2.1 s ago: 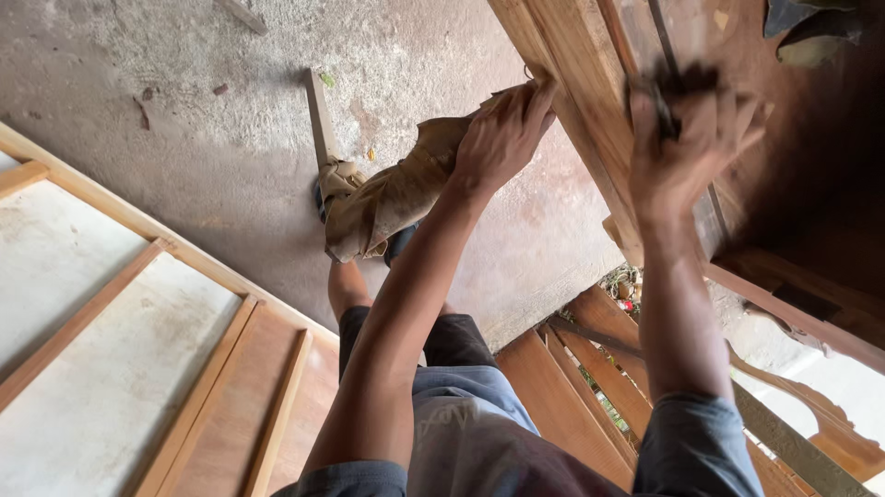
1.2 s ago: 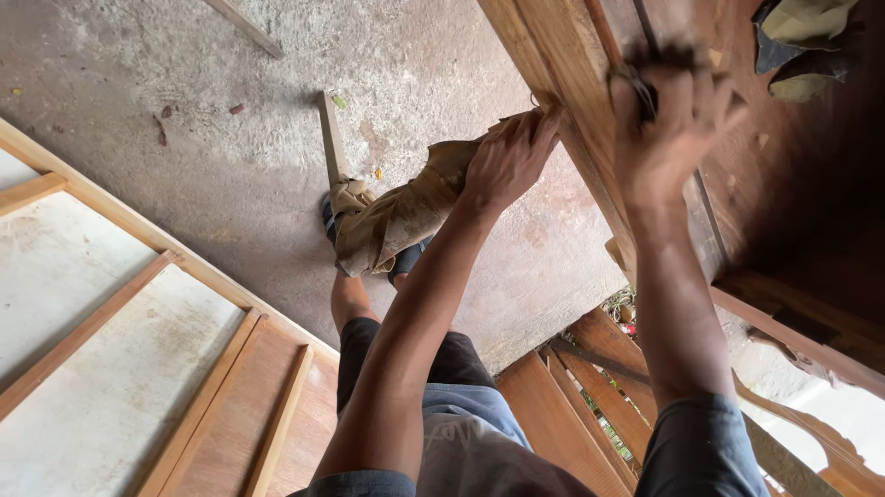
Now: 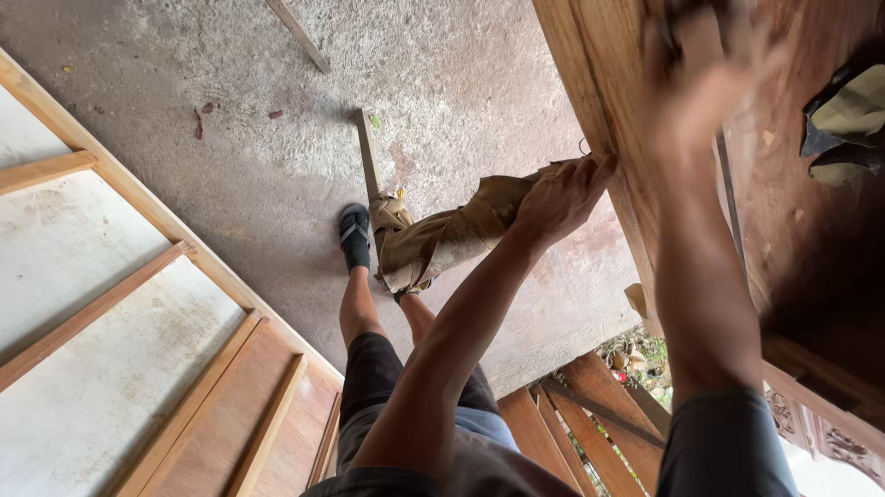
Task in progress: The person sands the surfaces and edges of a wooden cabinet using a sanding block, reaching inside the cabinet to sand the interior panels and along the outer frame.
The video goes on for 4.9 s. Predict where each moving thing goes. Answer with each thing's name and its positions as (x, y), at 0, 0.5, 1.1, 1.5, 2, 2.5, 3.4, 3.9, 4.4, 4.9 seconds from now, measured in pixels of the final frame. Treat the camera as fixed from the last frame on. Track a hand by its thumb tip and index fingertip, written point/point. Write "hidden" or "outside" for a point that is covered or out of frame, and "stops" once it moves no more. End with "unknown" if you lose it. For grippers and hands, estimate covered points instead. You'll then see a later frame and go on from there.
folded gray sandpaper piece: (673, 25) (663, 8) (707, 226) (718, 212) (597, 427) (484, 428) (597, 409) (707, 323) (700, 264) (700, 279)
left hand: (588, 183)/(608, 158) (588, 186)/(608, 156) (597, 182)/(606, 150) (595, 178)/(606, 150) (587, 327)/(588, 312) (494, 392)/(480, 398) (614, 377)/(588, 358) (772, 245)/(772, 243) (759, 240)/(766, 239) (758, 239)/(769, 241)
right hand: (664, 36)/(679, 41) (667, 19)/outside (682, 187)/(697, 208) (687, 217)/(699, 219) (596, 420)/(595, 420) (489, 448)/(485, 424) (615, 440)/(586, 435) (711, 323)/(696, 315) (711, 265)/(708, 268) (706, 268)/(702, 265)

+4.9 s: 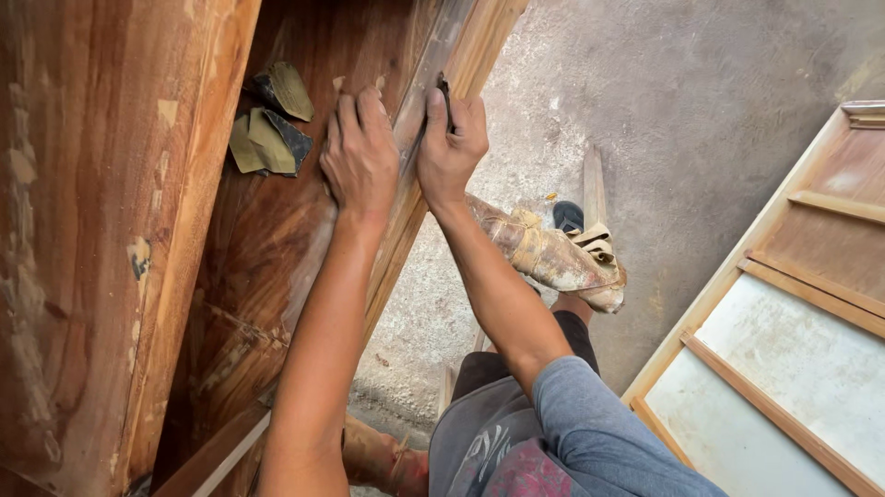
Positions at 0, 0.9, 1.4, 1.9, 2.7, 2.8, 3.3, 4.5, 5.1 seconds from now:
folded gray sandpaper piece: (444, 97) outside (453, 68) outside (723, 412) (677, 428) outside outside (706, 435)
left hand: (376, 102)/(369, 91) (378, 99)/(372, 85) (375, 95)/(368, 82) (374, 94)/(367, 79) (648, 416)/(638, 370) (674, 453)/(666, 410) outside/(690, 476) outside (724, 443)/(694, 422)
right hand: (431, 110)/(431, 106) (471, 11)/outside (461, 37)/(466, 22) (471, 5)/(470, 7) (726, 422)/(711, 387) (695, 437)/(681, 392) outside outside (740, 451)/(708, 429)

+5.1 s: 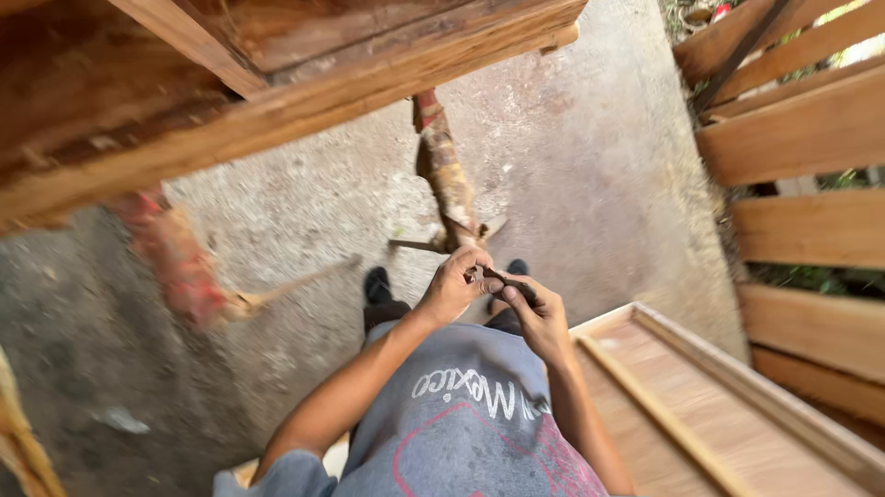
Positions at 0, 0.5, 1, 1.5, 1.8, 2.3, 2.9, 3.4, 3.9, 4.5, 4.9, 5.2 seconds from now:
folded gray sandpaper piece: (495, 277) (507, 218) (562, 94) outside outside outside outside outside outside (550, 204) (470, 160) (445, 89)
left hand: (503, 281)/(494, 269) (507, 208)/(502, 208) (590, 89)/(583, 66) outside outside outside outside outside outside (558, 217)/(543, 223) (450, 162)/(439, 173) (425, 85)/(410, 91)
right hand: (506, 292)/(497, 278) (668, 112)/(628, 122) outside outside outside outside outside outside outside/(578, 1) (563, 206)/(546, 207) (481, 165)/(466, 174) (464, 74)/(434, 88)

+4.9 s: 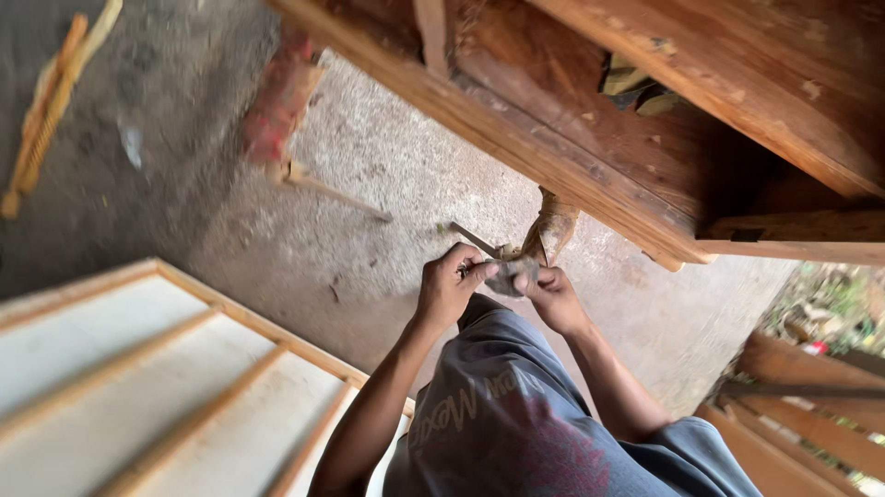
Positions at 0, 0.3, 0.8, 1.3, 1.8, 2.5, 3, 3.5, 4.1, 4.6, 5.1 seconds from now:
folded gray sandpaper piece: (510, 275) (548, 216) (639, 288) (590, 229) (643, 256) (669, 279) (648, 253) (657, 259) (660, 261) (651, 256) (677, 269)
left hand: (494, 265)/(481, 262) (538, 199)/(526, 191) (661, 213)/(671, 208) (676, 220)/(681, 212) stops
right hand: (515, 284)/(500, 276) (570, 222)/(544, 204) (653, 301)/(648, 282) (590, 227)/(600, 224) (628, 242)/(629, 239) (660, 265)/(662, 263) (651, 256)/(665, 267) (648, 255)/(659, 264) (644, 253)/(659, 263) (656, 259)/(670, 269) (660, 256)/(666, 262)

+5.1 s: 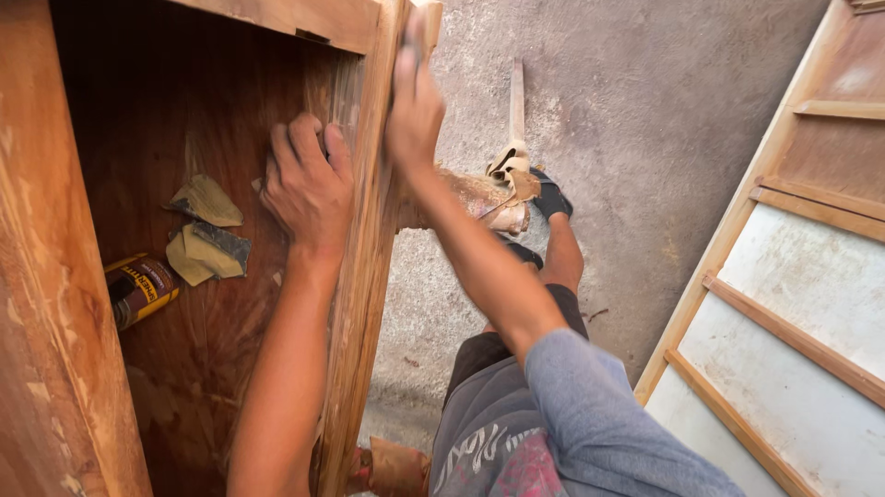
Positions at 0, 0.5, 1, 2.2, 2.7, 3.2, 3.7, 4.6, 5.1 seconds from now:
folded gray sandpaper piece: (412, 39) (383, 205) (410, 194) (394, 86) (396, 47) (372, 195) (404, 11) (386, 171) (419, 162)
right hand: (401, 90)/(410, 56) (396, 180)/(397, 147) (408, 196)/(402, 162) (391, 129)/(397, 86) (384, 119)/(387, 85) (371, 163)/(379, 118) (405, 43)/(399, 31) (381, 150)/(397, 104) (417, 167)/(421, 138)

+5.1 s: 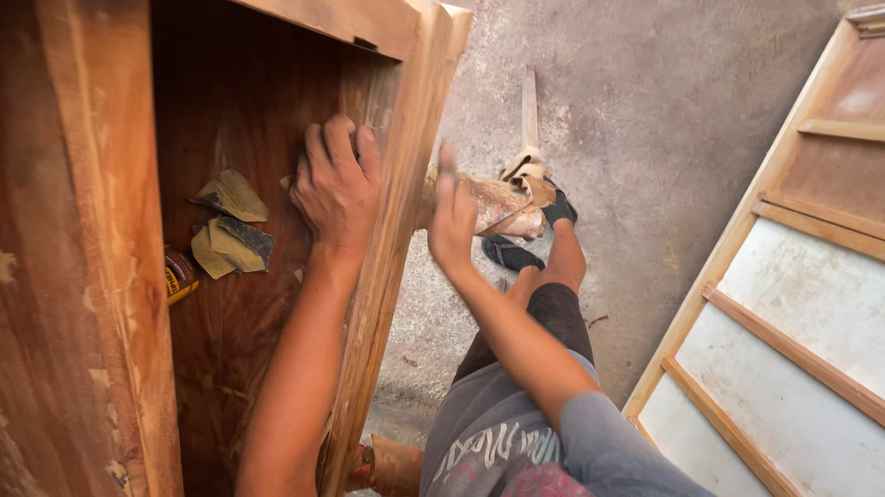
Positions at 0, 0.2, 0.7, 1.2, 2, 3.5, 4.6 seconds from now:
folded gray sandpaper piece: (445, 166) (461, 38) (451, 61) (478, 47) (486, 63) (408, 208) (399, 163)
right hand: (444, 170)/(447, 141) (449, 63)/(466, 36) (475, 12)/(454, 49) (485, 36)/(463, 54) (504, 48)/(487, 44) (411, 188)/(421, 150) (400, 199)/(406, 162)

